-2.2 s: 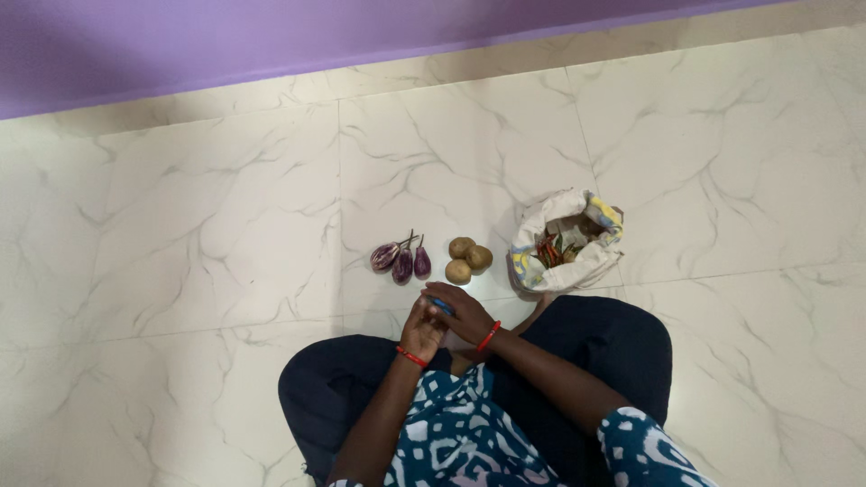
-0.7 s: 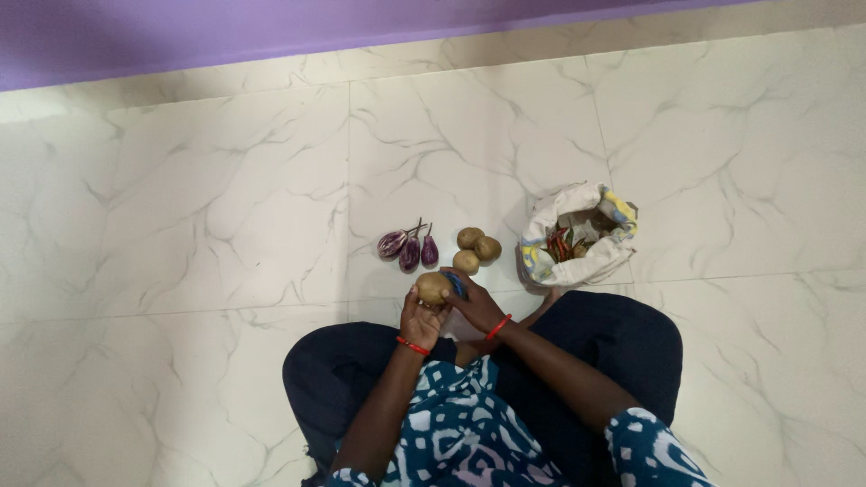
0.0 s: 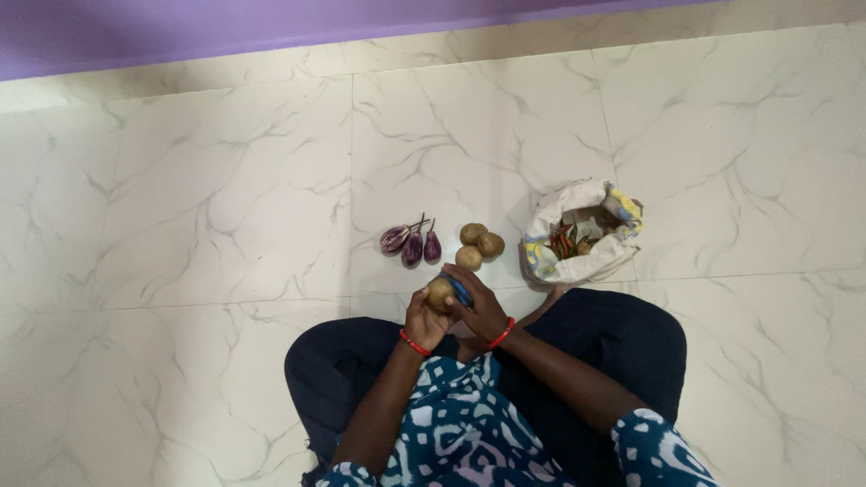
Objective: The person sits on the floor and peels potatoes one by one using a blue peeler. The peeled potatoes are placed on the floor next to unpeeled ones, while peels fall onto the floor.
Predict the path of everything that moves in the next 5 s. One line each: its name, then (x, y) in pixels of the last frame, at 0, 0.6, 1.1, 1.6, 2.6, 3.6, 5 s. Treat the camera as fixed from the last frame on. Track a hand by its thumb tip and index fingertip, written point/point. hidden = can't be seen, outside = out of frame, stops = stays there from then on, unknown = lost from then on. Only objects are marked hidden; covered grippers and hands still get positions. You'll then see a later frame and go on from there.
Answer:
left hand: (423, 289)/(445, 278) (423, 290)/(440, 273) (422, 287)/(436, 280) (420, 285)/(434, 273) (415, 282)/(430, 274) (434, 284)/(451, 267) (443, 293)/(451, 273)
right hand: (448, 300)/(446, 268) (439, 309)/(429, 285) (446, 290)/(445, 267) (457, 308)/(441, 270) (450, 286)/(447, 262) (458, 306)/(452, 275) (450, 319)/(445, 286)

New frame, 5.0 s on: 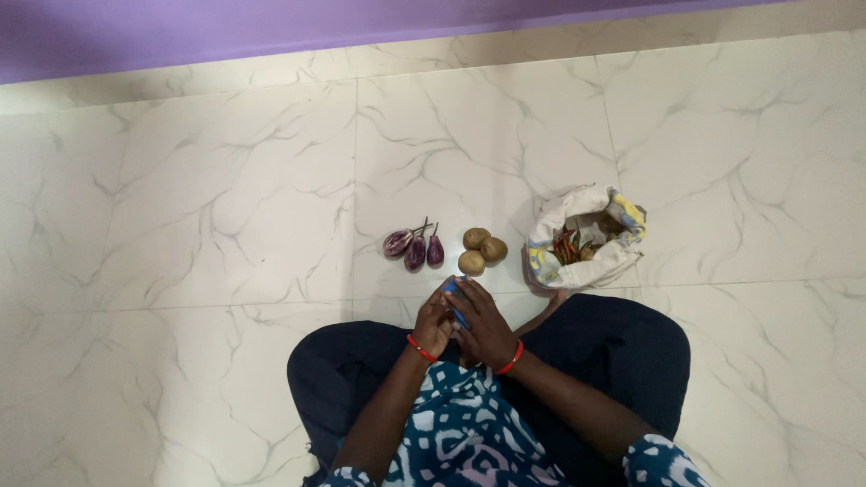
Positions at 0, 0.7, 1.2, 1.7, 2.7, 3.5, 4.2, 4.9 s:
large brown potato: hidden (448, 301) (465, 293) (466, 297) (439, 286) (446, 296) (441, 288) (454, 303)
blue peeler: (456, 306) (468, 300) (495, 293) (493, 289) (452, 311) (469, 293) (452, 310) (470, 290)
left hand: (447, 298)/(455, 278) (425, 286)/(445, 270) (447, 293)/(451, 284) (457, 304)/(449, 285) (434, 301)/(433, 274) (442, 301)/(439, 286) (435, 294)/(437, 279) (440, 301)/(450, 289)
right hand: (455, 324)/(449, 291) (447, 325)/(457, 279) (478, 299)/(478, 277) (483, 290)/(481, 275) (450, 325)/(445, 296) (463, 297)/(459, 277) (451, 322)/(445, 292) (467, 291)/(458, 276)

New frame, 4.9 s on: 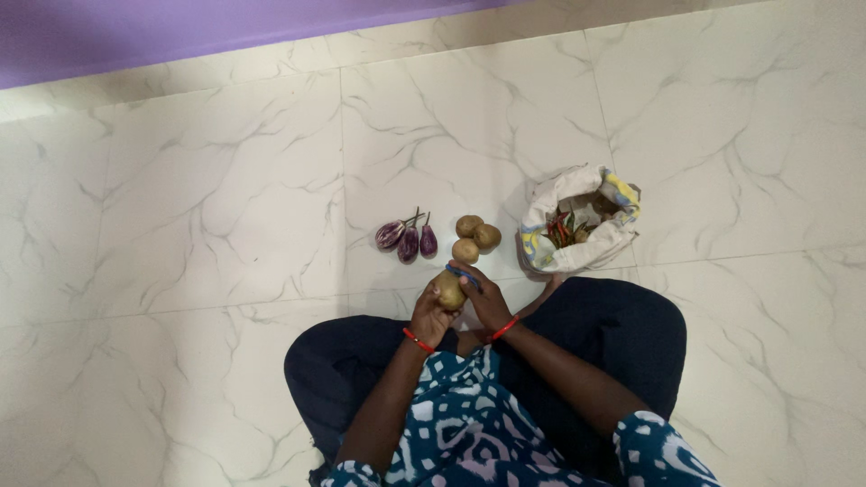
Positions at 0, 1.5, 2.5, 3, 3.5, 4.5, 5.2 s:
large brown potato: (449, 291) (458, 300) (456, 300) (455, 300) (431, 286) (434, 282) (446, 291)
blue peeler: (464, 277) (467, 280) (453, 305) (468, 283) (455, 302) (457, 289) (456, 298)
left hand: (435, 289)/(445, 277) (440, 293)/(448, 281) (434, 294)/(440, 272) (439, 298)/(437, 273) (419, 288)/(419, 277) (416, 286)/(423, 270) (444, 297)/(452, 284)
right hand: (461, 278)/(452, 264) (470, 273)/(453, 274) (448, 319)/(439, 286) (464, 283)/(452, 274) (450, 315)/(452, 277) (451, 300)/(452, 268) (449, 306)/(446, 284)

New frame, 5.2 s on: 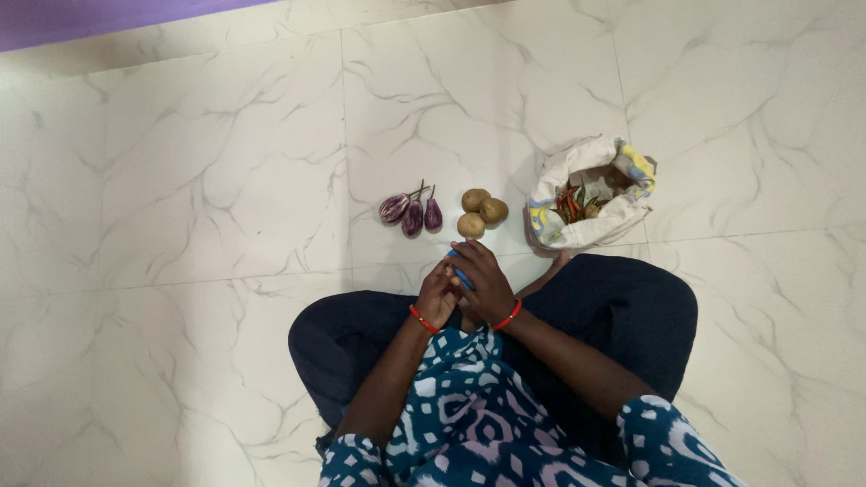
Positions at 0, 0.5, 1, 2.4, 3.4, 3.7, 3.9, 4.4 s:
large brown potato: (450, 263) (459, 271) (432, 254) (425, 250) (443, 262) (445, 263) (446, 263) (451, 259)
blue peeler: (460, 271) (473, 253) (448, 273) (438, 277) (466, 254) (467, 260) (470, 259) (475, 254)
left hand: (448, 268)/(457, 255) (446, 265)/(455, 254) (421, 256)/(425, 248) (404, 252)/(439, 245) (418, 252)/(449, 250) (420, 249)/(451, 251) (423, 249)/(455, 260) (431, 252)/(456, 255)
right hand: (453, 279)/(449, 256) (466, 253)/(457, 242) (448, 288)/(442, 255) (443, 294)/(426, 265) (458, 255)/(449, 240) (457, 266)/(456, 242) (459, 265)/(456, 240) (464, 255)/(460, 239)

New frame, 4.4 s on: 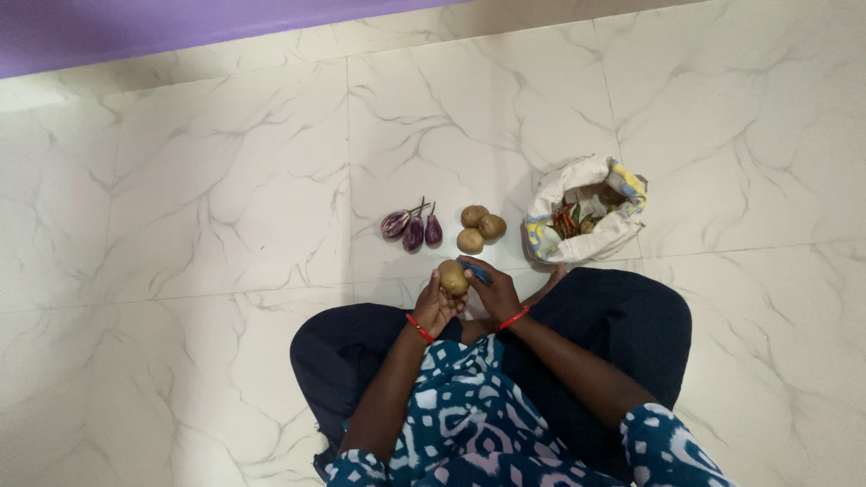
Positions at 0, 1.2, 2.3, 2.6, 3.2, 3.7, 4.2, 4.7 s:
blue peeler: (476, 272) (468, 283) (472, 281) (457, 283) (456, 295) (459, 282) (450, 288) (463, 275)
left hand: (433, 270)/(458, 274) (446, 287)/(455, 272) (462, 290)/(471, 281) (430, 270)/(436, 265) (432, 271)/(460, 271) (421, 272)/(446, 268) (427, 269)/(446, 266) (446, 279)/(461, 280)
right hand: (466, 273)/(462, 257) (455, 283)/(451, 270) (461, 278)/(455, 274) (452, 293)/(450, 262) (448, 301)/(440, 276) (453, 292)/(450, 261) (447, 303)/(441, 271) (457, 281)/(450, 261)

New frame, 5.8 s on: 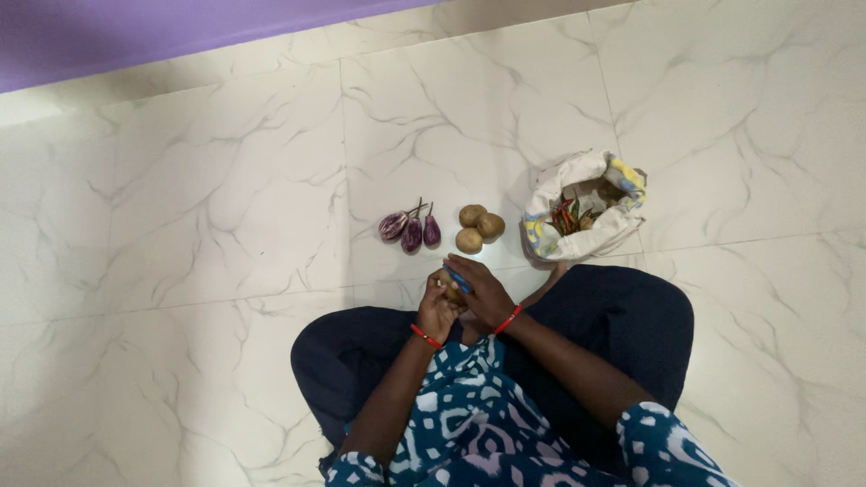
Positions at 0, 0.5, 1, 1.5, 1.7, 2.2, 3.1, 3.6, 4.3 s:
large brown potato: (453, 289) (448, 275) (444, 278) (451, 286) (450, 284) (444, 278) (452, 285) (440, 270) (449, 284)
left hand: (441, 287)/(445, 273) (433, 277)/(442, 264) (435, 275)/(440, 265) (440, 286)/(445, 265) (435, 279)/(449, 265) (440, 283)/(443, 262) (442, 289)/(452, 270) (429, 274)/(433, 262) (436, 283)/(445, 268)
right hand: (458, 291)/(447, 260) (459, 275)/(456, 252) (453, 290)/(451, 260) (455, 285)/(450, 266) (460, 277)/(453, 263) (457, 284)/(451, 261) (464, 270)/(452, 258) (450, 291)/(446, 259) (459, 273)/(451, 263)

